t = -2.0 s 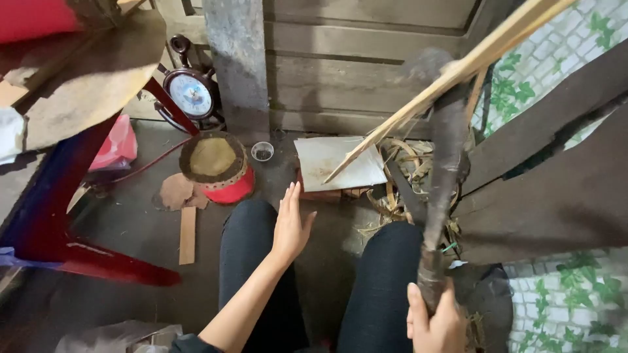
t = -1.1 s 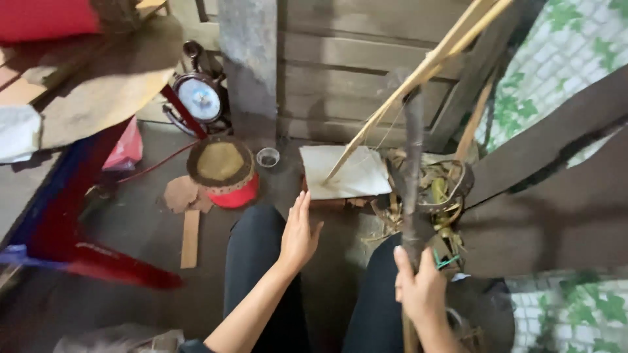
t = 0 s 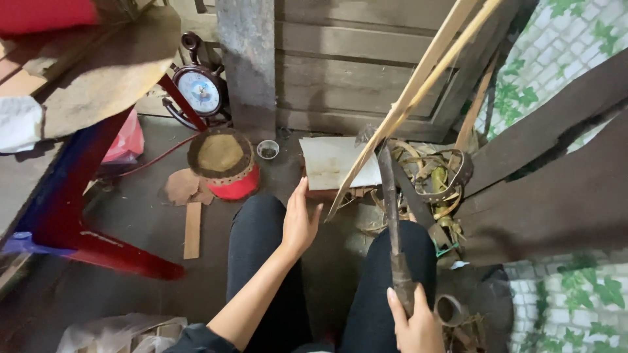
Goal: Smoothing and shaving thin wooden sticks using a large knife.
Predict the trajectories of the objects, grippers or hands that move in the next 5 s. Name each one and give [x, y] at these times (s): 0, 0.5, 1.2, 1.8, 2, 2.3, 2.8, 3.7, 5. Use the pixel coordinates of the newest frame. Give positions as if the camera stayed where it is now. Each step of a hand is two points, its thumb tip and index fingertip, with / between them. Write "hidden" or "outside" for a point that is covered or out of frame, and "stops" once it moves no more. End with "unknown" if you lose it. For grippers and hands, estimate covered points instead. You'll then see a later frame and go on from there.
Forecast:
long split bamboo stick: [404, 106] [437, 86] [405, 88] [398, 95] [432, 76] [416, 87] [450, 92] [489, 93] [402, 100]
large hooked knife: [392, 224] [422, 213] [393, 214] [389, 216] [427, 188] [408, 206] [420, 218] [464, 202] [378, 224]
left hand: [320, 206]/[306, 180] [358, 163]/[353, 169] [315, 218]/[312, 190] [318, 224]/[318, 202] [320, 218]/[318, 195] [334, 191]/[331, 173] [337, 183]/[333, 191] [362, 158]/[364, 164] [327, 242]/[321, 229]
right hand: [390, 290]/[400, 298] [415, 298]/[419, 306] [395, 287]/[412, 287] [391, 281]/[404, 282] [412, 278]/[419, 285] [404, 293]/[407, 295] [422, 307]/[437, 293] [444, 313]/[454, 309] [382, 289]/[402, 282]

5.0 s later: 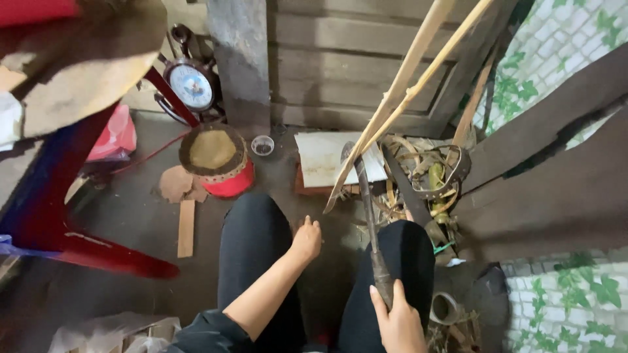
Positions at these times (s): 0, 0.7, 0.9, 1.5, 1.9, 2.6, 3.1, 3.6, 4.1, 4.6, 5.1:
long split bamboo stick: [394, 96] [461, 75] [388, 99] [373, 104] [367, 105] [367, 91] [363, 106] [373, 110] [411, 81] [327, 118] [348, 112]
large hooked knife: [371, 224] [424, 198] [373, 221] [368, 225] [366, 228] [368, 227] [362, 225] [366, 229] [386, 211] [353, 227] [365, 219]
left hand: [321, 240]/[315, 228] [322, 247]/[317, 222] [324, 247]/[319, 223] [324, 246]/[318, 221] [336, 172]/[323, 146] [370, 89]/[372, 119] [356, 129]/[347, 93] [369, 128]/[376, 116] [338, 150]/[308, 102] [307, 172]/[279, 136] [355, 122]/[342, 108]
right hand: [373, 290]/[394, 282] [415, 299]/[418, 307] [375, 291]/[395, 285] [372, 291]/[390, 293] [370, 296]/[386, 298] [369, 296]/[387, 303] [364, 288]/[375, 290] [369, 292]/[383, 291] [386, 291]/[400, 302] [361, 285]/[376, 286] [371, 291]/[392, 280]

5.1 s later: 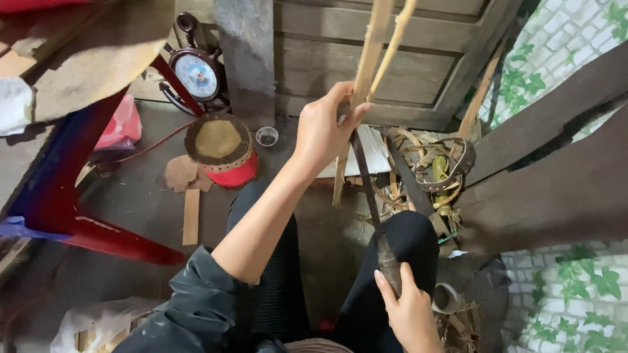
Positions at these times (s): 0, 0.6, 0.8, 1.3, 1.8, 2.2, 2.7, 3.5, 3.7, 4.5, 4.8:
long split bamboo stick: [361, 96] [360, 106] [360, 99] [375, 102] [392, 96] [376, 93] [376, 93] [341, 105] [380, 95] [340, 93] [395, 82]
large hooked knife: [373, 206] [365, 213] [362, 212] [365, 211] [372, 214] [366, 215] [359, 223] [347, 229] [363, 222] [346, 228] [365, 221]
left hand: [368, 106]/[355, 92] [361, 144]/[337, 99] [351, 119]/[350, 117] [353, 156]/[329, 109] [370, 129]/[358, 136] [360, 148]/[344, 97] [370, 128]/[357, 135] [339, 141]/[342, 135] [372, 118]/[355, 127] [339, 141]/[341, 122] [381, 114]/[378, 106]
right hand: [378, 275]/[398, 266] [371, 276]/[385, 272] [370, 277]/[382, 280] [369, 276]/[386, 266] [374, 280]/[388, 277] [369, 274]/[381, 266] [366, 285]/[378, 280] [359, 288]/[374, 280] [369, 286]/[383, 279] [355, 280]/[373, 271] [368, 284]/[387, 278]

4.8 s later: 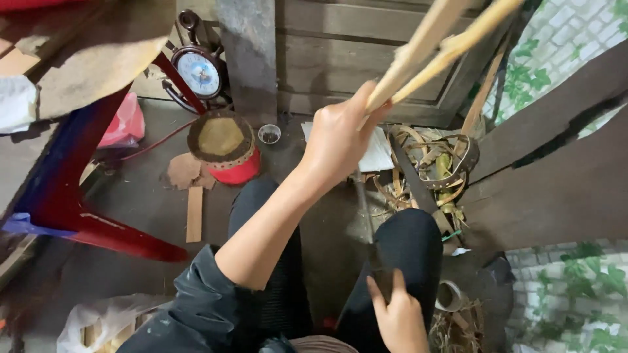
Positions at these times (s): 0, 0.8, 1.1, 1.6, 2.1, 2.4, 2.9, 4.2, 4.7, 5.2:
long split bamboo stick: [397, 76] [344, 82] [405, 48] [335, 94] [357, 70] [440, 57] [459, 98] [583, 181] [470, 92] [370, 76]
large hooked knife: [367, 218] [349, 222] [363, 211] [353, 213] [358, 210] [362, 205] [411, 202] [505, 237] [515, 158] [517, 132]
left hand: [383, 110]/[379, 101] [335, 153]/[333, 141] [347, 124]/[342, 130] [331, 161]/[291, 121] [342, 122]/[339, 113] [352, 133]/[350, 133] [287, 166]/[256, 138] [392, 182]/[396, 155] [410, 140]/[393, 150] [378, 85]/[349, 93]
right hand: [370, 281]/[390, 275] [356, 273]/[375, 267] [368, 279]/[389, 268] [361, 266]/[379, 258] [365, 270]/[379, 270] [366, 264]/[385, 260] [407, 268]/[410, 277] [466, 298]/[464, 304] [481, 257]/[471, 266] [486, 231]/[469, 244]

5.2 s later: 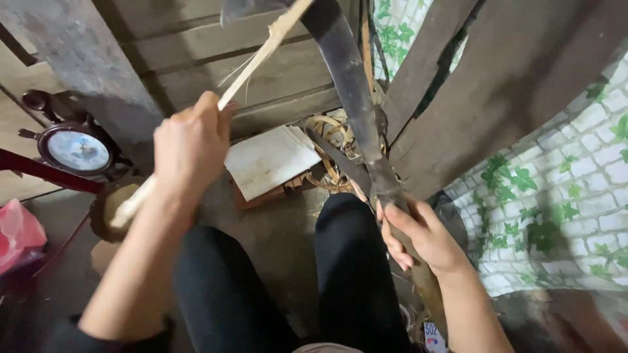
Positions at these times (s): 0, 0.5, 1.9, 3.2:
long split bamboo stick: [224, 102] [266, 91] [190, 93] [513, 180]
large hooked knife: [358, 113] [349, 107] [458, 281] [443, 285]
left hand: [235, 108]/[212, 125] [254, 131]/[252, 144] [163, 167]/[166, 163] [313, 199]/[284, 162]
right hand: [386, 204]/[379, 221] [373, 195]/[364, 211] [452, 319]/[475, 319] [525, 179]/[548, 179]

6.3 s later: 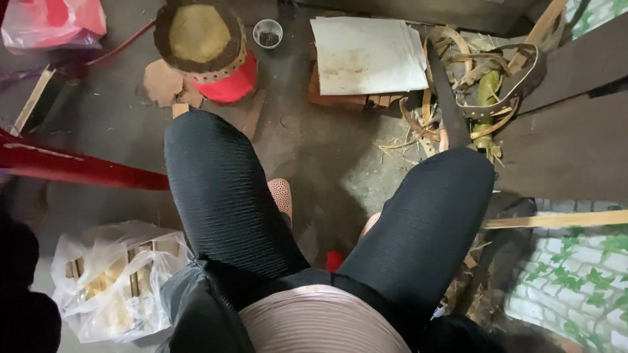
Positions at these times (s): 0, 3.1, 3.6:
long split bamboo stick: [557, 221] [557, 221] outside

